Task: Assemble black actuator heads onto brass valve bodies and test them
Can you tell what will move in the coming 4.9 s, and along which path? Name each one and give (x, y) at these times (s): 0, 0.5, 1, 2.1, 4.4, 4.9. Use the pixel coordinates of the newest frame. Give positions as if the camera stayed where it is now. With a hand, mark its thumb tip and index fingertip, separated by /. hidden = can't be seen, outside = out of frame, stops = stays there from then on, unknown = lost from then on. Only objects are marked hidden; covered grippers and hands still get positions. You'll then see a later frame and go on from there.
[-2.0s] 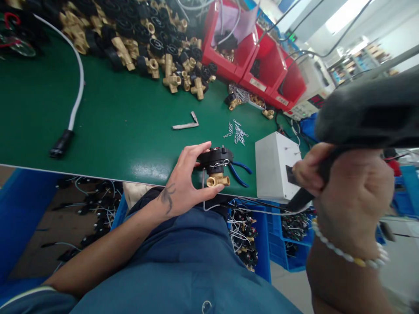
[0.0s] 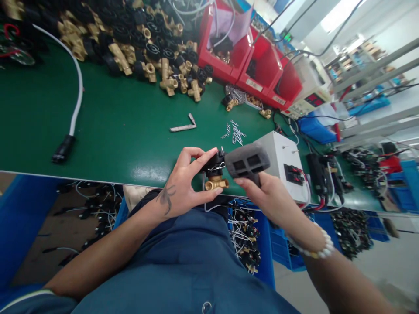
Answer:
black actuator with brass valve body and grey cable: (215, 170) (217, 170) (218, 168) (225, 175) (218, 169) (220, 169)
black rubber mallet: (252, 172) (306, 162) (275, 118) (161, 94) stops
blue-handled cutting pliers: (236, 171) (236, 171) (236, 171) hidden (245, 175) (359, 153)
left hand: (218, 188)/(220, 148) (219, 188)/(223, 149) (219, 188)/(219, 149) (224, 190)/(233, 156) (219, 187)/(222, 149) (220, 188)/(225, 150)
right hand: (241, 174)/(265, 188) (267, 160)/(285, 181) (247, 128)/(250, 129) (234, 171)/(235, 176) (260, 173)/(259, 168) (276, 164)/(278, 154)

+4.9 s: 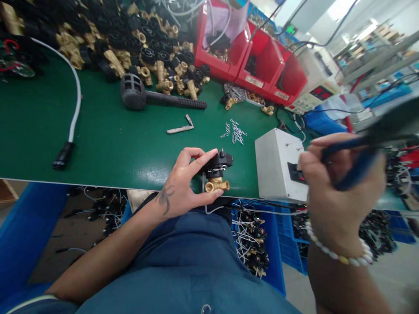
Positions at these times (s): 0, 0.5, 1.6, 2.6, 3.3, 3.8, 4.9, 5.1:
blue-handled cutting pliers: (363, 148) (246, 178) (241, 173) hidden (281, 175) (253, 172) (220, 197) (282, 162)
left hand: (218, 190)/(220, 151) (217, 190)/(220, 151) (217, 189)/(217, 151) (217, 189)/(218, 150) (217, 189)/(218, 151) (218, 189)/(218, 151) (221, 194)/(225, 156) (219, 187)/(213, 157)
right hand: (275, 163)/(276, 153) (264, 175)/(260, 166) (263, 174)/(255, 166) unknown

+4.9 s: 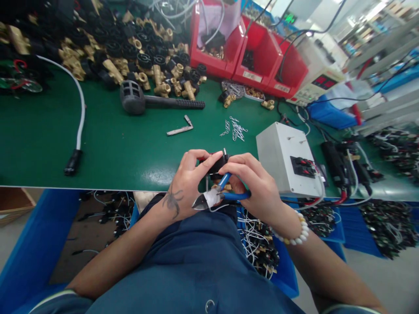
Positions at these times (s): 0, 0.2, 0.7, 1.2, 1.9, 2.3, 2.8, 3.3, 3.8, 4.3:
blue-handled cutting pliers: (221, 194) (282, 156) (354, 160) (245, 174) (245, 175) (252, 175) (263, 173) (237, 184) (309, 171) (288, 175)
left hand: (223, 192)/(224, 154) (221, 184)/(213, 155) (221, 185)/(213, 168) (221, 186)/(212, 168) (222, 187)/(213, 171) (222, 188)/(214, 171) (222, 188)/(215, 172) (222, 188)/(214, 172) stops
right hand: (233, 174)/(221, 172) (258, 158)/(261, 152) (285, 160)/(284, 150) (256, 173)/(250, 167) (258, 174)/(252, 170) (258, 177)/(252, 171) (238, 182)/(234, 159) (229, 187)/(221, 169) (275, 167)/(273, 161) (276, 168)/(270, 162)

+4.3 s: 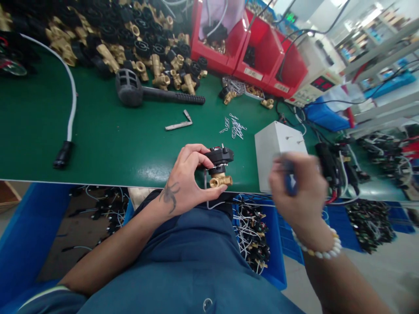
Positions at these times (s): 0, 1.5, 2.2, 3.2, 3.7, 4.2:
blue-handled cutting pliers: (288, 174) (238, 174) (238, 172) (311, 168) (235, 172) (257, 167)
right hand: (276, 166)/(271, 160) (265, 167)/(258, 165) (266, 166)/(260, 163) (271, 165)/(269, 157) (256, 174)/(246, 168) (247, 167)/(245, 161)

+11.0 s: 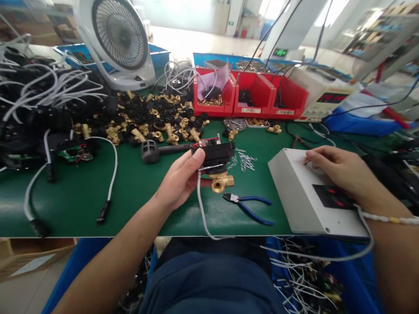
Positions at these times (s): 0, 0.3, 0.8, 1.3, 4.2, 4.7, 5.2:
black actuator with brass valve body and grey cable: (216, 164) (216, 162) (204, 153) (192, 153) (165, 162) (164, 161) (192, 155)
left hand: (203, 149)/(215, 148) (201, 149)/(209, 144) (183, 139)/(203, 137) (172, 135)/(203, 141) (158, 147)/(195, 132) (156, 150)/(192, 128) (174, 137)/(202, 140)
right hand: (300, 148)/(304, 162) (304, 154)/(305, 160) (308, 148)/(305, 161) (304, 150)/(305, 161) unknown

